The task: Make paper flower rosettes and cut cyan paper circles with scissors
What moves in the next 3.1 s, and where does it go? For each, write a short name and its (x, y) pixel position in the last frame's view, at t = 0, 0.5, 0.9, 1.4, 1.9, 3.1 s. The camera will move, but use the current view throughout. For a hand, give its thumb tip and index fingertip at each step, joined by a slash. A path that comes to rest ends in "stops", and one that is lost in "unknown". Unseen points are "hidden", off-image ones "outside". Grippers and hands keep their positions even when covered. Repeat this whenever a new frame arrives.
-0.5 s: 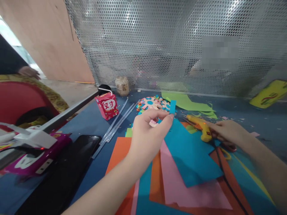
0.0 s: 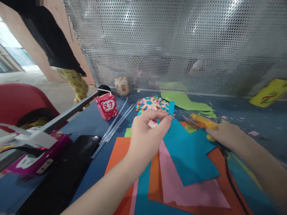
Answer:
cyan paper strip: (171, 109) (182, 120) (186, 124) (187, 128) (194, 119) (204, 120)
pink-centered paper rosette: (152, 124) (152, 124) (152, 124) (152, 124) (152, 124) (146, 126)
left hand: (172, 115)/(173, 121) (180, 124)/(183, 129) (183, 130)/(185, 134) (178, 126)/(181, 123) (189, 140)/(171, 121) (170, 140)/(160, 123)

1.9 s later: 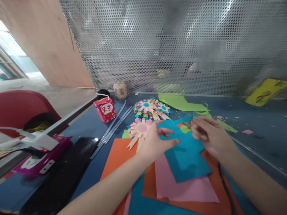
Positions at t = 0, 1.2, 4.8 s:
cyan paper strip: (184, 120) (193, 121) (231, 121)
pink-centered paper rosette: (141, 128) (141, 128) (178, 159)
left hand: (181, 139)/(165, 122) (165, 140)/(155, 124) (181, 162)/(181, 170)
right hand: (190, 115)/(195, 125) (193, 117)/(196, 124) (225, 121)/(245, 120)

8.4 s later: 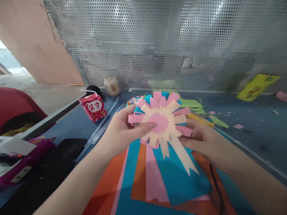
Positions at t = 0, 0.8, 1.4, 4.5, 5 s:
pink-centered paper rosette: (159, 122) (159, 125) (155, 122) (166, 149) (138, 106)
left hand: (158, 125)/(151, 118) (158, 127)/(152, 122) (156, 125)/(150, 117) (158, 142)/(158, 142) (139, 105)/(131, 109)

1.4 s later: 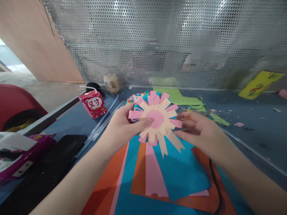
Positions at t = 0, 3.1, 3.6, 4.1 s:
pink-centered paper rosette: (155, 118) (166, 144) (138, 102) (148, 108)
left hand: (156, 122)/(150, 114) (158, 138)/(158, 137) (139, 102)/(131, 105) (148, 110)/(137, 112)

